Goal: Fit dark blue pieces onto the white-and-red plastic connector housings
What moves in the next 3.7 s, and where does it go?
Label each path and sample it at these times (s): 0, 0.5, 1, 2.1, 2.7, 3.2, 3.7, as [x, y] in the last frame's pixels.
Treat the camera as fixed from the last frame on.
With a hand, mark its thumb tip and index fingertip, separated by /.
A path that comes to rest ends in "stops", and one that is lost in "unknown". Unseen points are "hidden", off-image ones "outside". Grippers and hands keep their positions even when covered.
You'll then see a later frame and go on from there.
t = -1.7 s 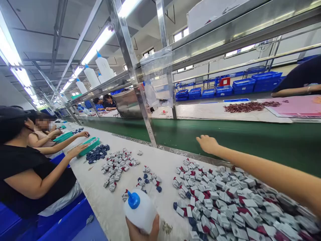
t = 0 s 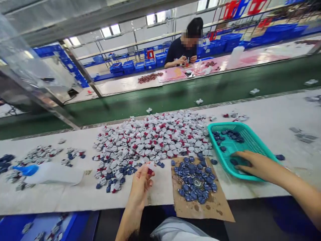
white-and-red connector housing: [150, 168] [163, 171] [163, 173] [164, 184] [178, 191] [164, 186] [162, 183]
left hand: [149, 165]/[149, 164] [161, 168]/[161, 166] [165, 173]/[160, 172] [175, 186]/[171, 180] [189, 193]/[189, 193] [168, 188]/[167, 179] [164, 184]/[162, 176]
right hand: [237, 164]/[233, 159] [223, 157]/[226, 159] unknown

